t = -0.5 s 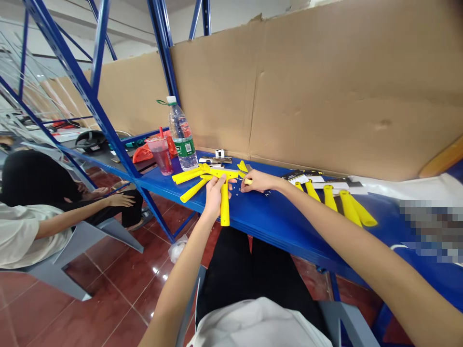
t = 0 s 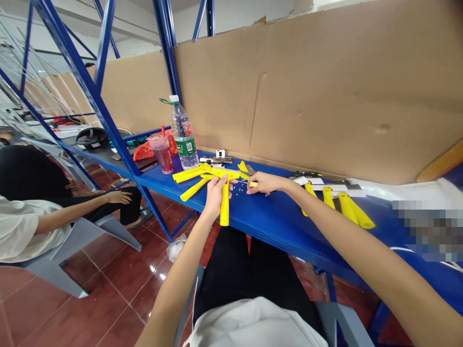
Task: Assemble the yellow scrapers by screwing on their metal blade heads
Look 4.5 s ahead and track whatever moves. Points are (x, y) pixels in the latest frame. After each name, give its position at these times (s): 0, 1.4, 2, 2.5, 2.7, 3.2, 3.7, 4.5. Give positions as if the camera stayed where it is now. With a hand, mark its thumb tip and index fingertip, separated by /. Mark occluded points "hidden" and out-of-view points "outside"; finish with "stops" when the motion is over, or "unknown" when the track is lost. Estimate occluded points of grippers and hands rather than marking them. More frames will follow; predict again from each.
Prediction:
yellow scraper: (225, 192) (236, 202) (228, 193) (229, 194) (231, 196) (236, 202) (236, 203) (242, 201)
left hand: (231, 172)/(228, 178) (248, 187)/(248, 188) (235, 176)/(234, 182) (237, 177)/(234, 182) (242, 180)/(239, 185) (252, 191)/(251, 194) (254, 194)/(254, 197) (252, 207)/(253, 181)
right hand: (246, 194)/(251, 193) (243, 188)/(251, 188) (245, 188)/(245, 185) (246, 191)/(250, 193) (256, 193)/(257, 194) (248, 182)/(249, 184) (243, 184)/(247, 181) (245, 186)/(254, 186)

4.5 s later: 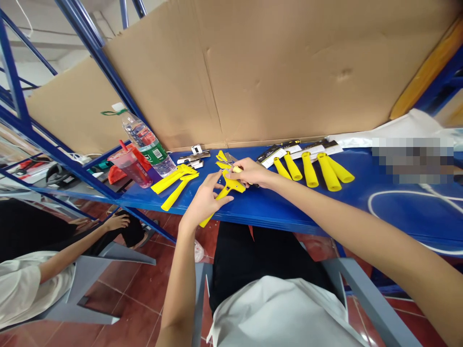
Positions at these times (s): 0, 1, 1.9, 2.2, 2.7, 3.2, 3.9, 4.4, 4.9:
yellow scraper: (223, 194) (223, 181) (223, 181) (223, 181) (205, 182) (204, 182) (213, 184) (215, 188) (201, 183)
yellow and black screwdriver: (237, 170) (240, 167) (241, 164) (241, 164) (248, 157) (248, 154) (245, 152) (245, 156) (249, 156)
left hand: (233, 197)/(228, 171) (225, 189)/(240, 179) (225, 189)/(237, 180) (225, 188)/(237, 180) (204, 175)/(196, 167) (203, 174)/(196, 165) (213, 178)/(211, 162) (214, 181)/(216, 164) (199, 177)/(194, 164)
right hand: (222, 178)/(231, 175) (228, 170)/(231, 170) (224, 172)/(229, 168) (223, 169)/(229, 168) (242, 156)/(243, 150) (239, 153)/(238, 149) (233, 161)/(227, 153) (237, 170)/(228, 161) (234, 166)/(235, 160)

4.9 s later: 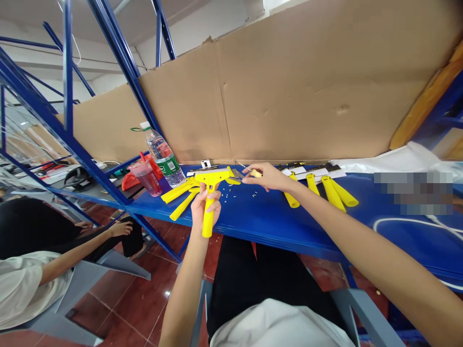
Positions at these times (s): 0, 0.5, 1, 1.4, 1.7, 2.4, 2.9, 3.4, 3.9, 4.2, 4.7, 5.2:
yellow scraper: (211, 196) (207, 198) (219, 200) stops
yellow and black screwdriver: (256, 173) (260, 185) (258, 185) (258, 176) (257, 182) (248, 176) (247, 180) (248, 176) (253, 174) (253, 173) (250, 174) (247, 180)
left hand: (209, 190)/(205, 177) (208, 192)/(203, 177) (220, 194)/(215, 184) (226, 191)/(221, 182) (223, 191)/(219, 182) (226, 191)/(221, 182) (227, 192)/(223, 182) (226, 192)/(223, 182) (220, 189)/(218, 180) (221, 190)/(218, 179) (222, 190)/(218, 179) (225, 190)/(220, 182)
right hand: (242, 182)/(242, 176) (253, 197)/(256, 194) (253, 192)/(258, 193) (253, 182)/(255, 183) (252, 188)/(253, 187) (233, 181)/(240, 181) (231, 188)/(241, 186) (232, 180)/(241, 179) (235, 173)/(241, 174) (236, 175)/(240, 174) (234, 175)/(237, 176) (231, 184)/(235, 184)

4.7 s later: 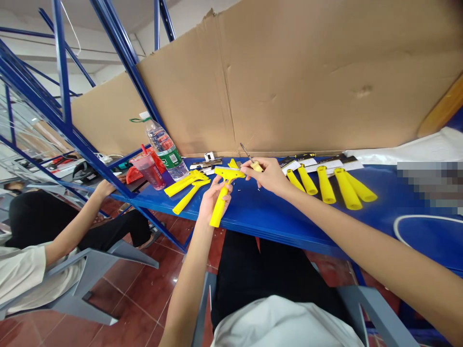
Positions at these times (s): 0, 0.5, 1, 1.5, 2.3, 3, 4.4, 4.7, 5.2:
yellow scraper: (223, 193) (225, 194) (227, 194) (226, 193) (224, 190) (225, 192) (241, 197) stops
yellow and black screwdriver: (256, 167) (253, 173) (255, 170) (256, 169) (268, 165) (268, 169) (256, 168) stops
left hand: (226, 183)/(222, 172) (229, 184)/(225, 175) (231, 186)/(227, 175) (229, 186)/(225, 174) (225, 182)/(219, 175) (227, 184)/(222, 172) (247, 188)/(242, 178) stops
right hand: (239, 168)/(243, 168) (236, 177)/(240, 177) (237, 180)/(244, 174) (239, 183)/(246, 174) (257, 176)/(261, 170) (264, 178)/(265, 178) (241, 178)/(246, 177) stops

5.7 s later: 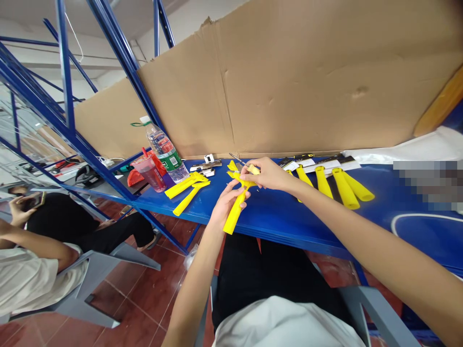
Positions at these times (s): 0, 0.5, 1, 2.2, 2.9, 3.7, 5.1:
yellow scraper: (239, 199) (240, 199) (240, 200) (236, 194) (236, 195) (254, 204) (255, 204)
yellow and black screwdriver: (254, 170) (253, 170) (255, 168) (262, 189) (264, 186) (268, 178) (269, 176)
left hand: (245, 189)/(241, 179) (245, 189)/(241, 179) (247, 190)/(244, 180) (237, 186)/(231, 181) (238, 186)/(232, 178) (261, 193)/(255, 185) (261, 194)/(257, 185)
right hand: (238, 178)/(244, 177) (238, 179)/(243, 178) (239, 183)/(248, 179) (249, 197)/(255, 191) (254, 190)/(257, 191) (257, 182)/(260, 184) (253, 183)/(262, 182)

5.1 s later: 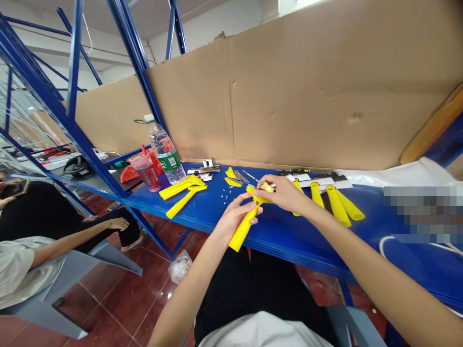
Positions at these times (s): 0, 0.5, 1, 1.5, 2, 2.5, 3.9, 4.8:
yellow scraper: (251, 213) (239, 209) (239, 207) (238, 206) stops
yellow and black screwdriver: (267, 187) (237, 175) (238, 175) (237, 175) (242, 159) (242, 157) (241, 162) (234, 163)
left hand: (258, 204)/(254, 194) (240, 195)/(234, 188) (239, 195)/(234, 186) (239, 195)/(233, 185) (235, 194)/(231, 187) stops
right hand: (251, 192)/(260, 192) (231, 193)/(235, 184) (234, 192)/(240, 184) (232, 189)/(238, 184) (236, 173)/(243, 167) (239, 159)/(243, 151) (235, 163)/(242, 155) (229, 161)/(228, 152)

